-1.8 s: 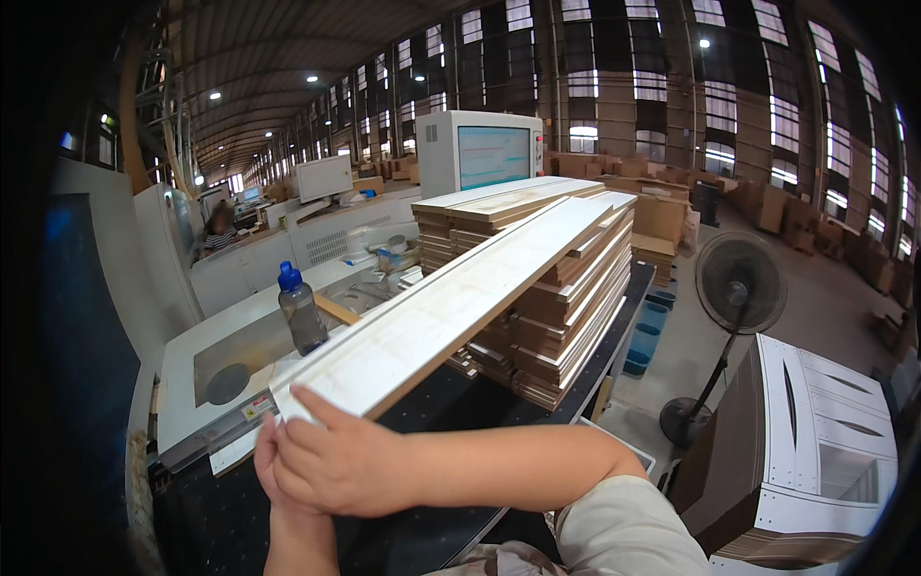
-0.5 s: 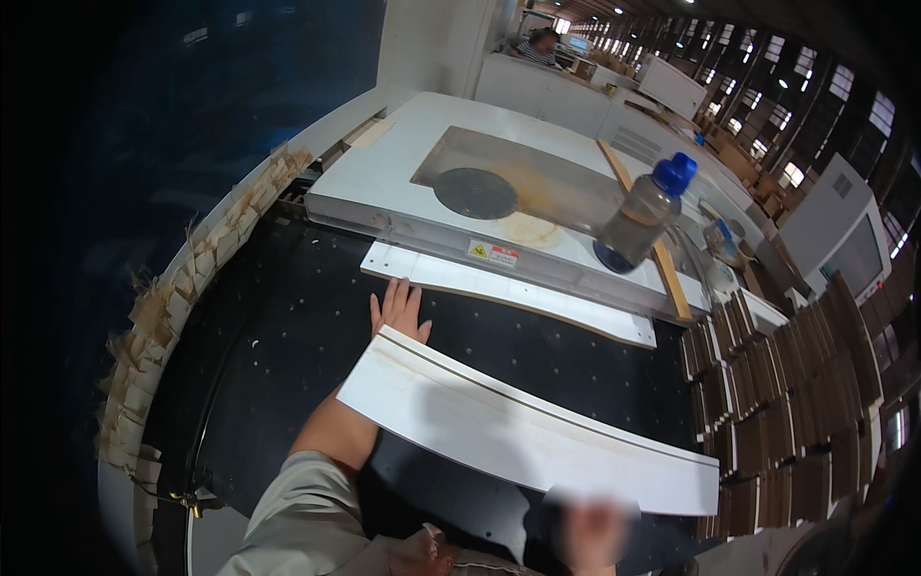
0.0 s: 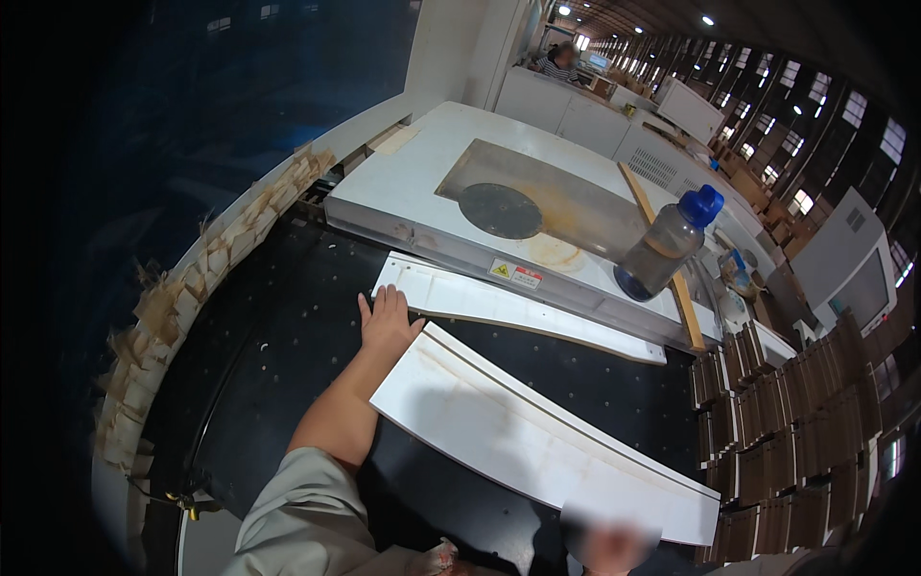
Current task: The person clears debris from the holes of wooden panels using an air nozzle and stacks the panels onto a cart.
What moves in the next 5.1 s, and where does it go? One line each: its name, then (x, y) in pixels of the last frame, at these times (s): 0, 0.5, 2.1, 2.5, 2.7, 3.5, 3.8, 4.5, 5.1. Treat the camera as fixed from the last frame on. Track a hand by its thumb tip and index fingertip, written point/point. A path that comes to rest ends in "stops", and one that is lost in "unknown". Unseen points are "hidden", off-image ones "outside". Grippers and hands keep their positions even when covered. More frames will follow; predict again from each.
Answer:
white grooved wooden panel: (544, 449) (547, 466) (446, 358) (450, 359) (432, 301) (420, 277) (419, 275) (423, 278) (415, 282)
white wooden panel with drilled holes: (521, 311) (453, 328) (485, 494) (496, 504) stops
left hand: (417, 320)/(399, 295) (409, 335)/(391, 309) (440, 474)/(437, 442) (469, 391)/(479, 364) (438, 331)/(446, 315) (453, 293)/(416, 281) (449, 294)/(413, 276) (452, 295)/(414, 277) (470, 355)/(457, 318)
right hand: (626, 524)/(629, 507) (635, 542)/(633, 537) outside/(521, 573) outside/(521, 565) outside/(527, 564) outside/(525, 565) outside/(519, 563) outside/(513, 570) outside/(501, 563)

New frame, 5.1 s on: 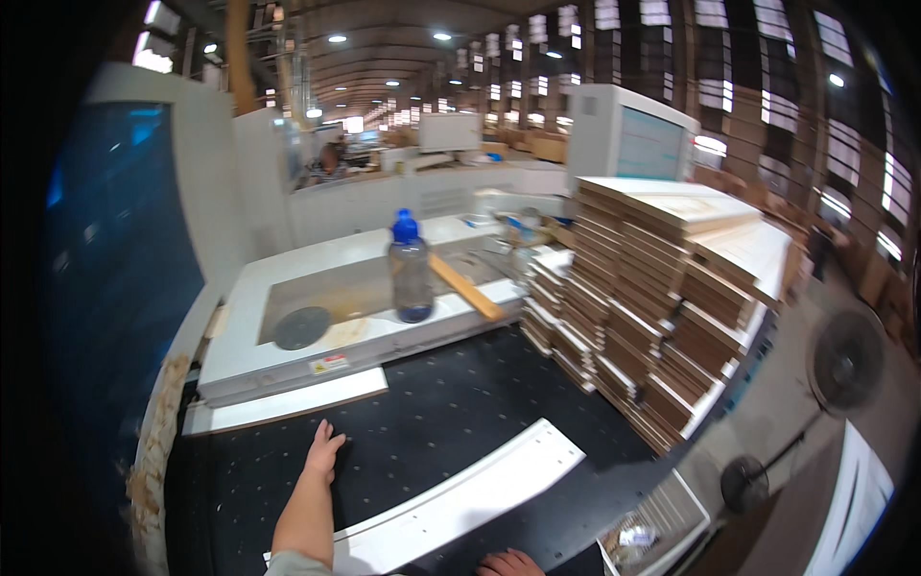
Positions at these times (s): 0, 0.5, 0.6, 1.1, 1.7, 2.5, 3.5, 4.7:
white wooden panel with drilled holes: (446, 511) (475, 485) (468, 485) (450, 492) (428, 519) (434, 497) (458, 484) (421, 476)
left hand: (342, 438)/(323, 421) (418, 550)/(408, 512) (416, 549)/(398, 505) (428, 546)/(405, 496) (433, 552)/(421, 519) (376, 535)/(359, 518) (379, 575)/(345, 549) outside
right hand: outside/(478, 569) outside/(480, 572) outside/(481, 573) outside/(480, 568) (452, 525)/(442, 498) (427, 512)/(419, 489) (411, 503)/(400, 492) (407, 490)/(397, 464)

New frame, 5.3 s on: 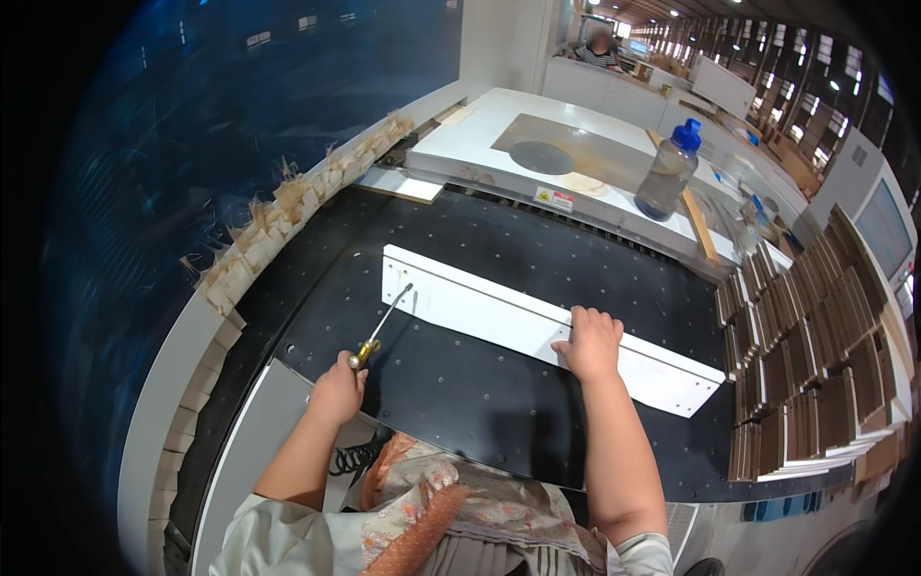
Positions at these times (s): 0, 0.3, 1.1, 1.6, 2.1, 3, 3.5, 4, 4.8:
yellow air nozzle gun: (367, 350) (367, 343) (352, 335) (355, 358) (365, 362) (354, 355) (352, 357) (354, 355) (446, 406)
left hand: (364, 371)/(350, 362) (363, 361)/(349, 354) (352, 352)/(336, 344) (351, 373)/(337, 365) (362, 378)/(348, 368) (350, 370)/(336, 364) (350, 372)/(336, 365) (353, 369)/(338, 364) (443, 423)/(433, 410)
right hand: (561, 345)/(575, 314) (562, 348)/(578, 320) (563, 350)/(580, 319) (564, 347)/(580, 316) (564, 349)/(582, 316) (566, 349)/(582, 317) (566, 349)/(582, 317) (565, 348)/(581, 318) (582, 345)/(576, 332)

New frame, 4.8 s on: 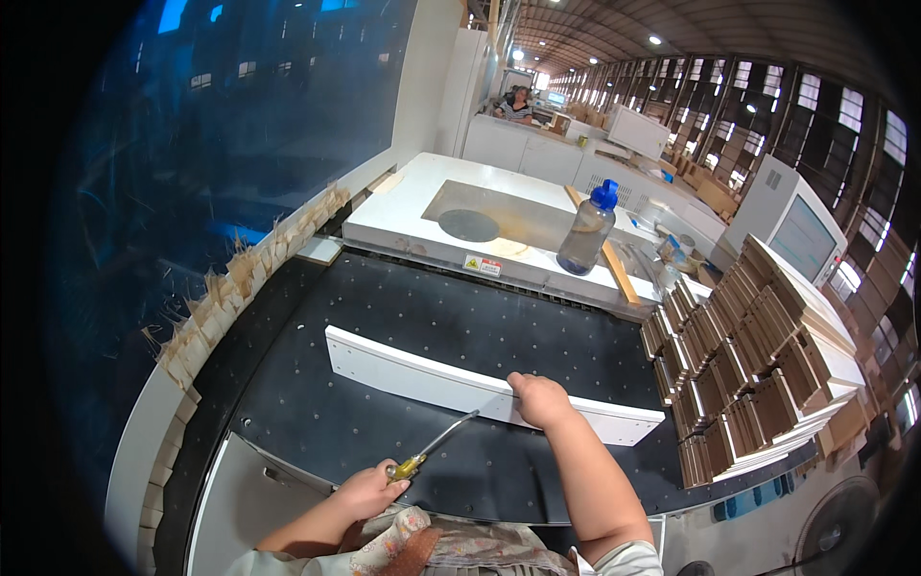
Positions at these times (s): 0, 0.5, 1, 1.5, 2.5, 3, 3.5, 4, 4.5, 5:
white wooden panel with drilled holes: (492, 397) (459, 397) (595, 284) (577, 394) (577, 399) (576, 399) (580, 399) (581, 405) stops
yellow air nozzle gun: (407, 468) (388, 471) (401, 459) (388, 453) (375, 441) (373, 441) (359, 440) (349, 433) (357, 423) (352, 421)
left hand: (408, 484)/(395, 473) (395, 489)/(384, 479) (400, 476)/(392, 466) (386, 466)/(372, 461) (371, 456)/(357, 448) (368, 457)/(354, 447) (358, 454)/(343, 443) (347, 447)/(334, 438) (353, 439)/(342, 429) (349, 437)/(336, 427)
right hand: (523, 398)/(517, 388) (490, 402)/(487, 392) (564, 324)/(594, 308) (572, 411)/(590, 393) (584, 418)/(596, 405) (585, 418)/(596, 405) (587, 419)/(598, 406) (586, 427)/(599, 411) stops

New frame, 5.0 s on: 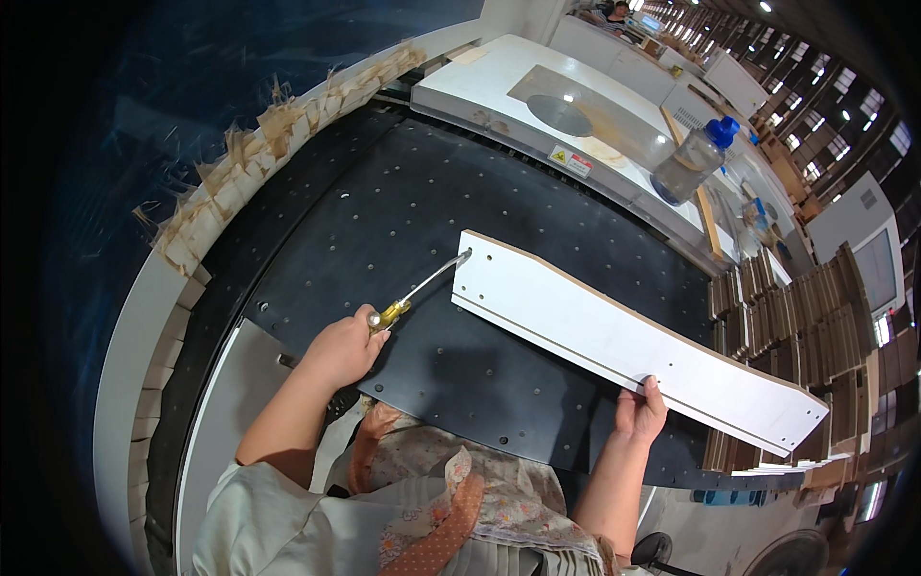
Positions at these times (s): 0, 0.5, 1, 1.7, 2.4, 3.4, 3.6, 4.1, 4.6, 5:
white wooden panel with drilled holes: (645, 353) (647, 353) (715, 319) (806, 323) (562, 286) (532, 304) (533, 306) (540, 312) (533, 309) (529, 306)
yellow air nozzle gun: (389, 315) (377, 323) (444, 404) (291, 351) (330, 374) (414, 398) (414, 403) (413, 405) (291, 335) (324, 352)
left hand: (382, 335)/(368, 319) (372, 341)/(357, 326) (435, 423)/(425, 408) (282, 367)/(270, 354) (333, 396)/(324, 389) (409, 416)/(398, 400) (408, 418)/(398, 401) (406, 420)/(397, 408) (304, 355)/(295, 346) (322, 372)/(309, 362)
right hand: (645, 380)/(663, 361) (649, 380)/(665, 363) (712, 337)/(740, 317) (814, 347)/(834, 331) (602, 318)/(607, 294) (560, 328)/(559, 282) (558, 331)/(559, 282) (551, 328)/(557, 284) (551, 326)/(554, 282) (552, 335)/(559, 283)

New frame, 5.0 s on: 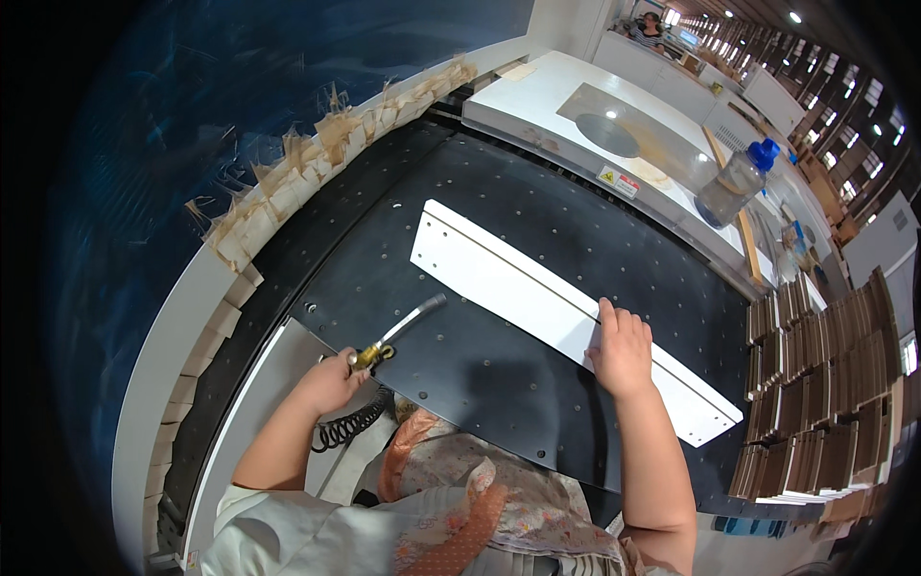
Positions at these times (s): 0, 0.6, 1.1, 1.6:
yellow air nozzle gun: (370, 356) (351, 322) (291, 289) (289, 323)
left hand: (366, 374)/(354, 364) (357, 344)/(348, 338) (303, 294)/(295, 281) (326, 373)/(319, 375)
right hand: (595, 352)/(606, 301) (596, 351)/(606, 301) (602, 352)/(609, 302) (625, 383)/(646, 372)

